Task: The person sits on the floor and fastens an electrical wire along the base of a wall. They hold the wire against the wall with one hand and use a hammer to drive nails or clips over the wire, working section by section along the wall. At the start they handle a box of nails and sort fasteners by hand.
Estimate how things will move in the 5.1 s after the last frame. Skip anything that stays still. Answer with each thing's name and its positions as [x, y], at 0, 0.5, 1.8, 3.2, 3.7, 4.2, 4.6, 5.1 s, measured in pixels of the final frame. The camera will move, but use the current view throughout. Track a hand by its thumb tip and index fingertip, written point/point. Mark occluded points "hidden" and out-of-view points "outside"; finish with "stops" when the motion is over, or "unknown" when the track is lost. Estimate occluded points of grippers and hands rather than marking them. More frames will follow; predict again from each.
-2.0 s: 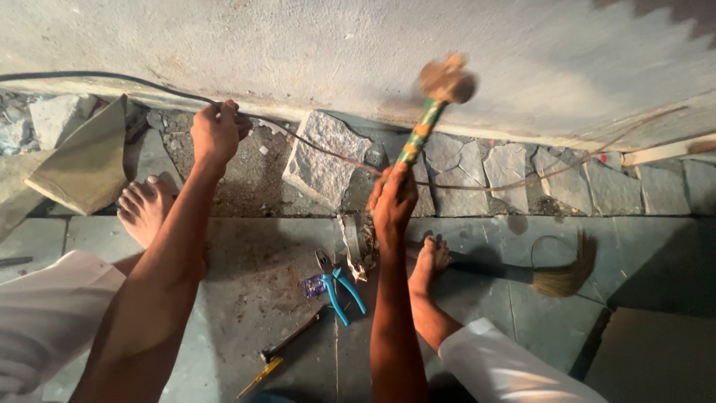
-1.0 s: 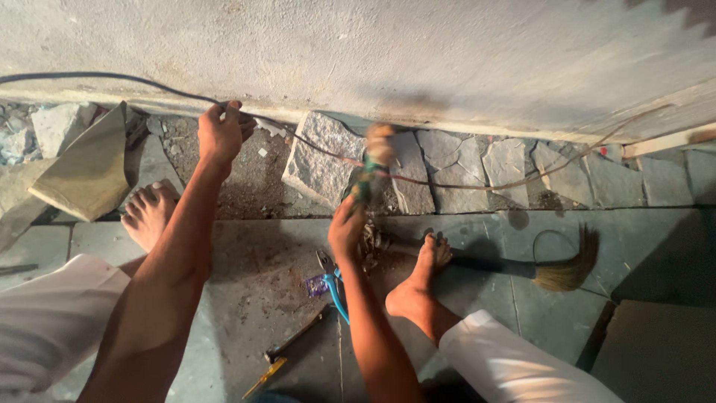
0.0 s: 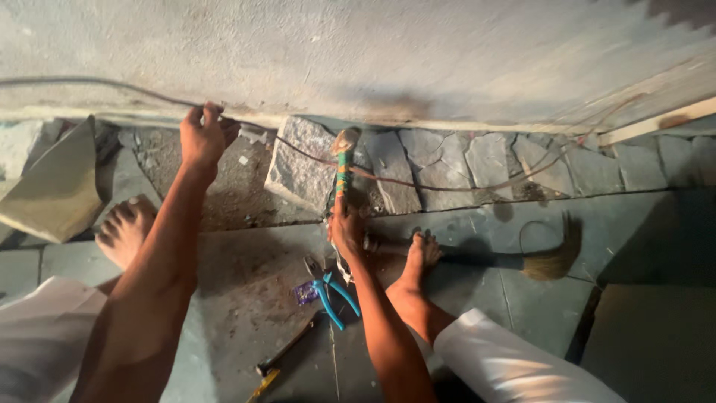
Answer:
hammer with green and orange handle: [343, 166] [364, 175] [406, 128] [387, 129] [349, 176] [427, 161] [359, 162] [355, 174]
left hand: [209, 100]/[222, 107] [210, 104]/[221, 111] [212, 104]/[222, 111] [226, 101]/[239, 105] [230, 105]/[243, 108] [227, 104]/[240, 105] stops
right hand: [340, 190]/[332, 207] [338, 202]/[338, 202] [374, 176]/[358, 184] [372, 173]/[358, 185] [343, 195]/[337, 216] [385, 183]/[361, 184] [357, 185]/[352, 204] [338, 194]/[337, 193]

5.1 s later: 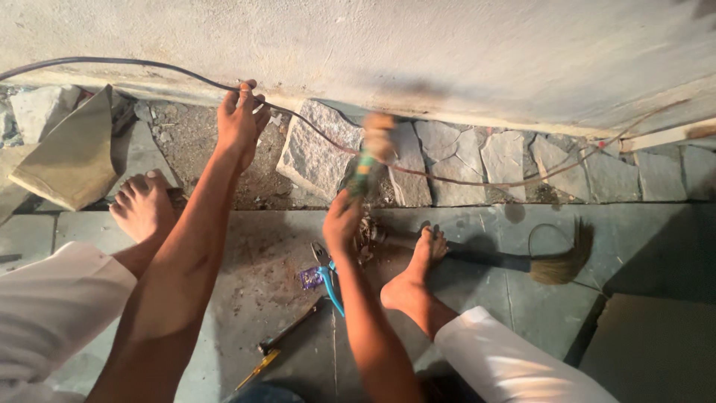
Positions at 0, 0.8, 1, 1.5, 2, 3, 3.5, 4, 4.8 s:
hammer with green and orange handle: [368, 163] [344, 172] [346, 172] [343, 171] [344, 169] [457, 95] [359, 153] [381, 164] [414, 151]
long dark electrical wire: [314, 128] [293, 147] [293, 147] [293, 147] [293, 147] [305, 133] stops
left hand: [245, 84]/[255, 82] [384, 332]/[438, 220] [347, 285]/[411, 158] [432, 295]/[466, 218] [252, 197]/[270, 165] [239, 124]/[250, 122] [245, 121]/[252, 114] [241, 106]/[212, 105] [239, 107]/[203, 105]
right hand: [350, 183]/[348, 182] [333, 197]/[328, 215] [337, 200]/[333, 216] [342, 195]/[336, 210] [332, 187]/[327, 204] [404, 149]/[382, 154] [353, 177]/[345, 193] [350, 186]/[350, 187] [373, 176]/[356, 179]

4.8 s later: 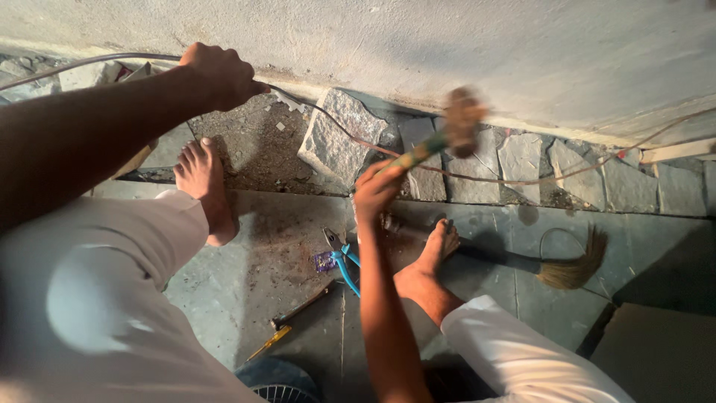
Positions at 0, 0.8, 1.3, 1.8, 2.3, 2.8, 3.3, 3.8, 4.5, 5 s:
hammer with green and orange handle: [434, 143] [453, 127] [404, 134] [376, 156] [464, 80] [360, 160] [442, 120] [362, 168] [450, 101] [366, 141]
long dark electrical wire: [331, 119] [329, 116] [328, 115] [327, 116] [330, 118] [326, 118] [330, 121] [328, 117] [329, 102] [324, 102]
left hand: [268, 90]/[234, 88] [269, 92]/[231, 92] [269, 93]/[233, 92] [268, 96]/[227, 96] [267, 98]/[232, 99] [267, 103]/[222, 103] [269, 99]/[229, 100] [268, 100]/[227, 94] [248, 98]/[257, 97] [243, 102]/[254, 103]
right hand: [392, 165]/[375, 168] [401, 162]/[380, 165] [392, 161]/[374, 176] [357, 185]/[360, 177] [424, 136]/[399, 145] [351, 183]/[343, 202] [398, 159]/[377, 163] [354, 188]/[341, 206] [421, 150]/[395, 159] [362, 162]/[355, 182]

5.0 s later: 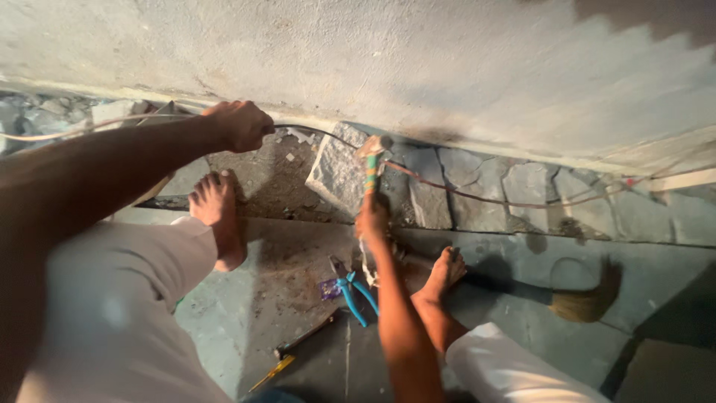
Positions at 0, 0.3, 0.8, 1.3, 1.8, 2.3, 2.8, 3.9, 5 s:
hammer with green and orange handle: [371, 170] [403, 145] [370, 176] [468, 126] [393, 157] [401, 175] [445, 119] [380, 187] [369, 227]
long dark electrical wire: [330, 135] [336, 138] [331, 141] [334, 142] [334, 149] [336, 149] [335, 147] [337, 150] [338, 153]
left hand: [256, 136]/[266, 136] [263, 134]/[272, 133] [262, 143]/[271, 144] [268, 140]/[269, 145] [269, 149]/[274, 154] [268, 146]/[280, 146] [279, 142]/[276, 146] [273, 149]/[250, 146] [277, 143]/[256, 140]
right hand: [368, 191]/[361, 210] [396, 177]/[383, 193] [366, 193]/[365, 200] [428, 177]/[406, 179] [389, 179]/[377, 197] [387, 190]/[373, 206] [415, 169]/[401, 182] [369, 192]/[362, 214] [359, 219]/[339, 236]

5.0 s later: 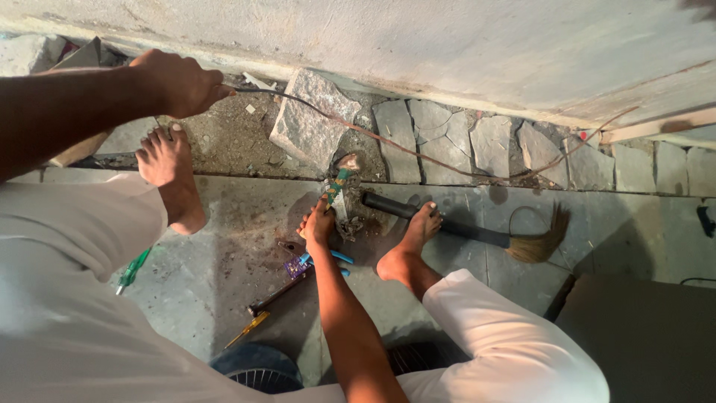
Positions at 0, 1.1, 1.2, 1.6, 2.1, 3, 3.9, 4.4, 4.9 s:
long dark electrical wire: [303, 103] [306, 99] [307, 102] [301, 122] [300, 120] [297, 118] [297, 117] [300, 123] [303, 81]
left hand: [233, 91]/[208, 88] [229, 75]/[195, 66] [231, 76]/[198, 66] [227, 155]/[199, 156] [202, 155]/[200, 141] [141, 99]/[135, 87] [185, 104]/[171, 96] [140, 51]/[111, 46] [154, 8]/[174, 10]

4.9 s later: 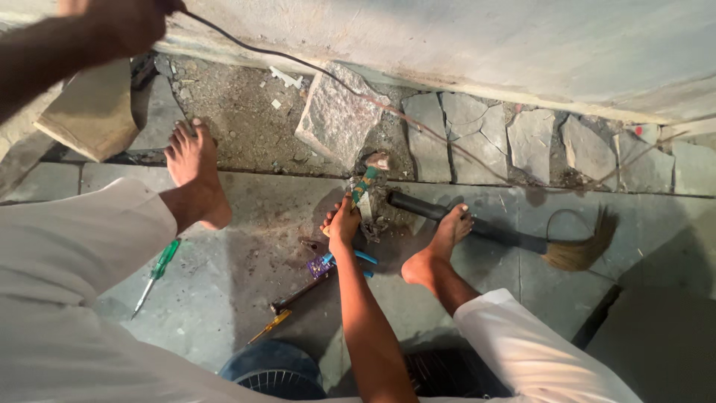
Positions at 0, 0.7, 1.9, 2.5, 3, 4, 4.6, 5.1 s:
hammer with green and orange handle: [365, 184] [406, 122] [487, 126] [445, 85] [358, 137] [364, 138] [494, 94] [384, 112]
long dark electrical wire: [330, 75] [327, 86] [317, 89] [321, 98] [324, 99] [319, 102] [324, 88] [327, 93]
left hand: [181, 3]/[201, 4] [198, 58]/[185, 55] [189, 63]/[169, 72] [186, 66]/[168, 74] [187, 63]/[162, 71] [169, 59]/[177, 55] [198, 54]/[193, 60] [209, 58]/[186, 71]
right hand: [350, 182]/[336, 198] [386, 150]/[373, 158] [422, 137]/[412, 127] [423, 131]/[399, 143] [356, 160]/[346, 168] [352, 162]/[344, 181] [420, 142]/[403, 135] [374, 138]/[363, 157]

